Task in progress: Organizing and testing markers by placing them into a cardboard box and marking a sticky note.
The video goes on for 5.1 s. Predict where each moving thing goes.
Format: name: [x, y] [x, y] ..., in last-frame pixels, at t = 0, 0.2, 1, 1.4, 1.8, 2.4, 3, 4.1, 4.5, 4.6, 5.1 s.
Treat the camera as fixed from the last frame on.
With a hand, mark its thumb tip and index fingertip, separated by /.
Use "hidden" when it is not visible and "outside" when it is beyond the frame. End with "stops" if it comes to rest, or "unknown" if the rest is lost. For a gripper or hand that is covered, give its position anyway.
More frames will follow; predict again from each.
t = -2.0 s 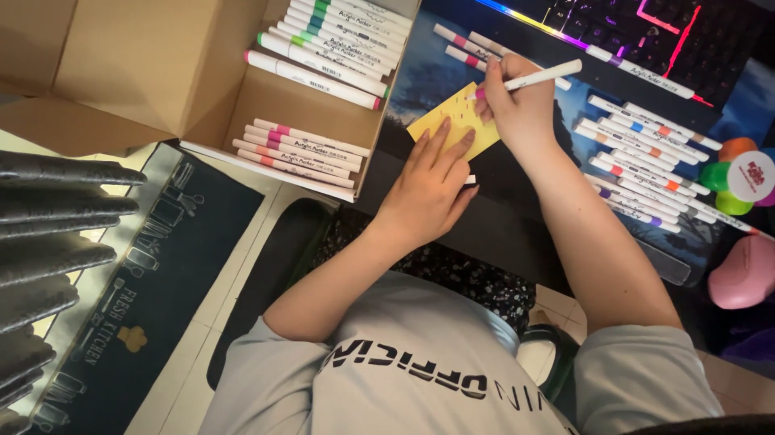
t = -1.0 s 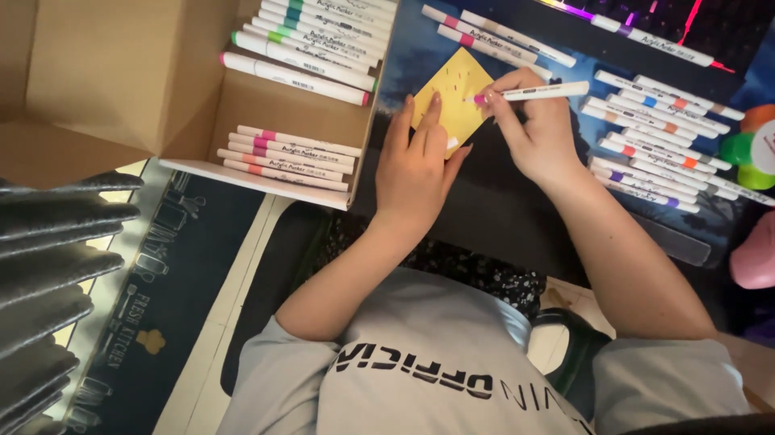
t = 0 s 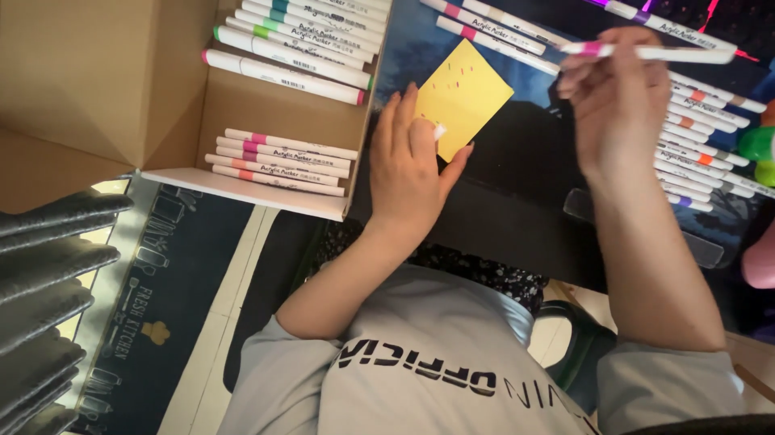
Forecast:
yellow sticky note pad: [463, 99] [472, 108] [652, 105] [681, 104] [639, 92] [456, 99] stops
white marker with magenta band: [648, 52] [690, 42] [757, 120] outside [737, 114] [645, 115] [586, 140] [307, 118] [310, 129] [312, 125] [315, 118]
left hand: [468, 142]/[428, 137] [467, 149]/[435, 140] [609, 82]/[520, 99] [611, 138]/[555, 153] [572, 128]/[542, 138] [482, 157]/[473, 150] [498, 166]/[493, 159] [219, 123]/[221, 107] [244, 104]/[239, 123] [225, 104]/[229, 117] [224, 104]/[222, 105]
right hand: [624, 38]/[606, 44] [674, 25]/[652, 32] [678, 76]/[732, 97] [730, 89]/[751, 115] [694, 77]/[718, 96] [625, 122]/[621, 119] [594, 126]/[542, 157] [590, 183]/[593, 122] [599, 148]/[593, 102] [601, 149]/[595, 101] outside

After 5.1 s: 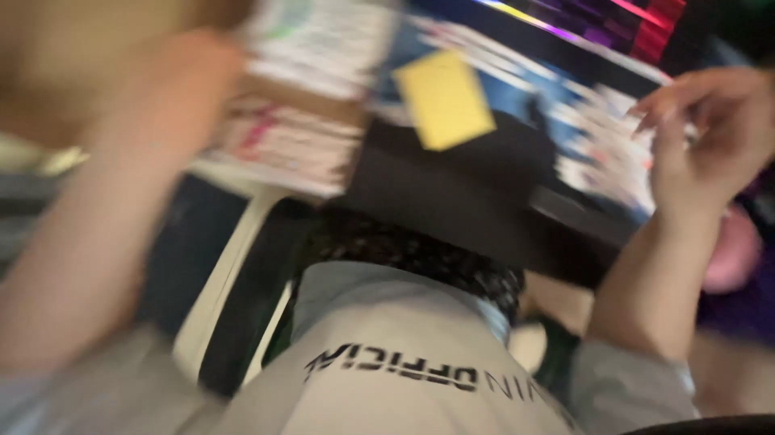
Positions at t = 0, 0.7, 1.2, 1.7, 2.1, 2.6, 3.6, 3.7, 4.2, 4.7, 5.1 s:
purple cloth: [741, 308] [773, 292] outside [278, 334] [247, 291] hidden [504, 272] [503, 265] [485, 195] [450, 173] [413, 249]
white marker with magenta band: [309, 121] [309, 121] [309, 121] [319, 118] [308, 96] [479, 116] [541, 142] [543, 139] [523, 133] [548, 116] [279, 90]
white marker with pink band: [283, 134] [283, 134] [283, 134] [283, 134] [283, 120] [290, 98] stops
left hand: [227, 85]/[224, 88] [296, 134]/[301, 123] [459, 287]/[489, 160] [310, 292]/[339, 281] [219, 261]/[242, 241] [399, 160]/[397, 100] [539, 122]/[524, 120] [536, 115]/[530, 105] [500, 106]/[503, 102] [443, 113]/[456, 108] [441, 164]/[441, 132]
right hand: [688, 110]/[689, 113] outside [436, 105]/[447, 110] [266, 130]/[276, 120] [229, 109]/[238, 104] [447, 117]/[452, 121] [542, 140]/[541, 156] [537, 147]/[538, 152] [523, 137]/[519, 145] [554, 112]/[528, 84] [259, 99]/[261, 96]

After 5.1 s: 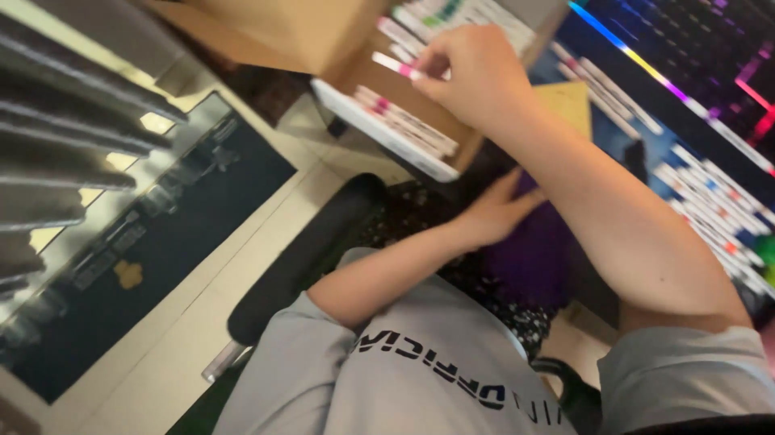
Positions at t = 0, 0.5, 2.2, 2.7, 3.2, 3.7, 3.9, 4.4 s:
purple cloth: [533, 251] [540, 240] hidden hidden hidden hidden hidden outside
white marker with magenta band: [424, 77] [444, 67] [457, 118] [446, 117] [448, 124] [425, 110] stops
white marker with pink band: [435, 87] [435, 87] [440, 127] [438, 126] [438, 132] [417, 117] stops
white marker with deep pink band: [597, 99] [597, 99] [597, 99] [597, 99] [597, 99] [604, 98] [617, 109] [615, 138]
left hand: [549, 188]/[549, 160] [552, 191]/[560, 158] [434, 104]/[411, 107] [432, 100]/[402, 113] [442, 103]/[425, 104] [542, 165]/[594, 123] [555, 178]/[607, 136] [608, 225]/[652, 182]
right hand: [418, 79]/[420, 77] [443, 81]/[447, 85] unknown

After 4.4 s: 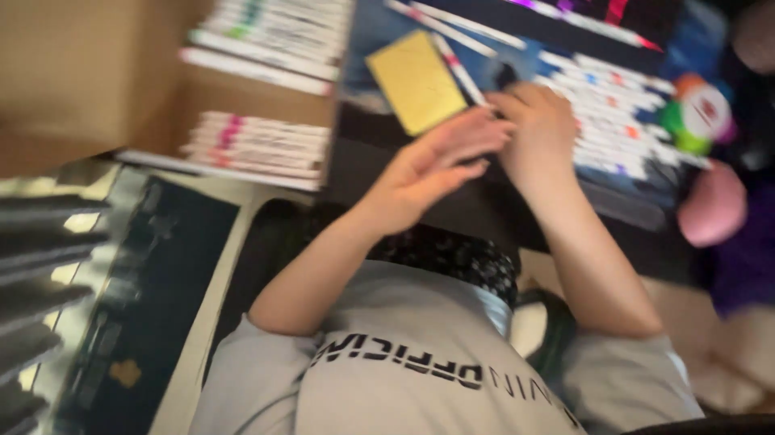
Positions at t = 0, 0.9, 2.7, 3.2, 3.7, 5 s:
purple cloth: [748, 254] [755, 217] [694, 96] [707, 192] [718, 279] [718, 279]
white marker with deep pink band: [460, 73] [471, 79] [471, 79] [471, 79] [471, 79] [605, 66]
left hand: [469, 173]/[487, 114] [472, 119]/[560, 142] [494, 152]/[565, 141] [463, 142]/[497, 152] [427, 185]/[447, 173] [454, 213]/[432, 209]
right hand: [508, 134]/[492, 101] outside [650, 90]/[654, 82] unknown

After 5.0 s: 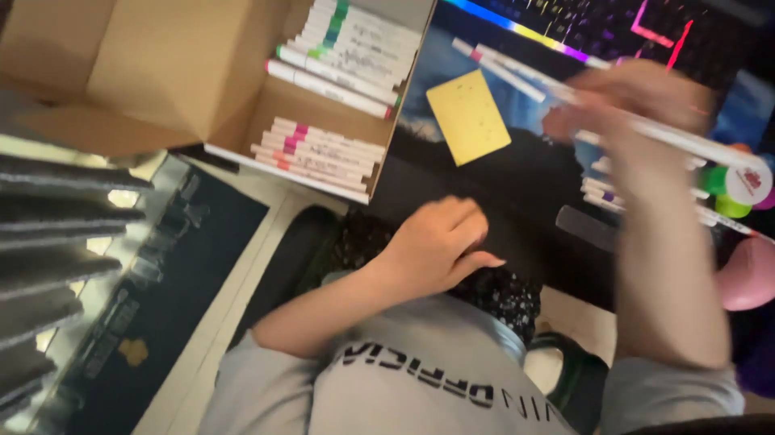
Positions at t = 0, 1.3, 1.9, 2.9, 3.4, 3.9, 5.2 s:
white marker with deep pink band: [660, 130] [621, 53] [522, 150] [495, 67] [335, 132] [327, 124] [327, 124]
white marker with light pink band: [499, 70] [499, 70] [499, 70] [499, 70] [499, 70] [499, 70] [553, 194]
left hand: [495, 246]/[472, 239] [445, 168]/[461, 161] [470, 182]/[466, 152] [474, 198]/[470, 173] [468, 194]/[467, 189] [464, 190]/[466, 183] [492, 182]/[469, 228]
right hand: [576, 103]/[574, 100] [572, 45]/[566, 38] [503, 125]/[483, 162] [477, 115]/[471, 94] [339, 138]/[354, 132] [494, 25]/[491, 22] [510, 173]/[508, 211]

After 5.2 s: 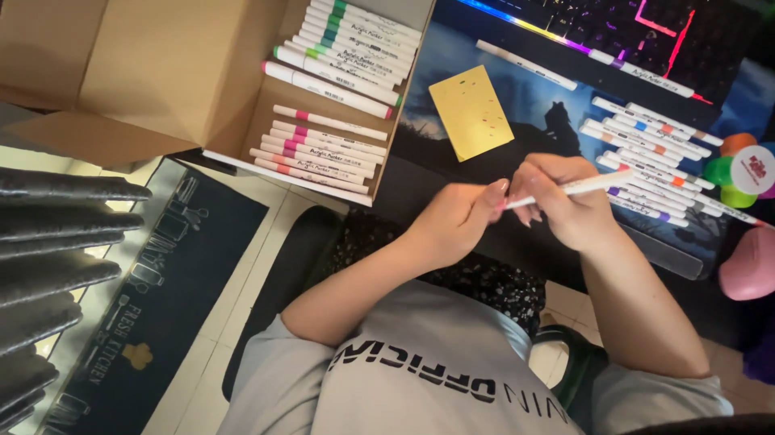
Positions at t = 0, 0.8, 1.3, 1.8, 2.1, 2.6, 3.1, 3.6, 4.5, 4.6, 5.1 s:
white marker with light pink band: [563, 191] [513, 79] [503, 89] [586, 60] [539, 72] [515, 77] [626, 153] [539, 195] [323, 98] [330, 111] [341, 102]
left hand: [502, 181]/[478, 228] [490, 203]/[471, 179] [490, 204]/[463, 188] [484, 196]/[465, 182] [481, 191]/[465, 184] [485, 192]/[465, 185] [476, 199]/[477, 195] [477, 205]/[481, 187] [251, 93]/[272, 76] [256, 108]/[279, 86] [269, 105]/[286, 97]
right hand: [519, 171]/[518, 210] [478, 50]/[467, 89] [472, 61]/[464, 99] [560, 22]/[544, 51] [495, 49]/[492, 82] [483, 54]/[482, 91] [658, 126]/[581, 143] [538, 166]/[502, 193] [583, 202]/[569, 193] [576, 196]/[559, 193] [581, 192]/[561, 194]

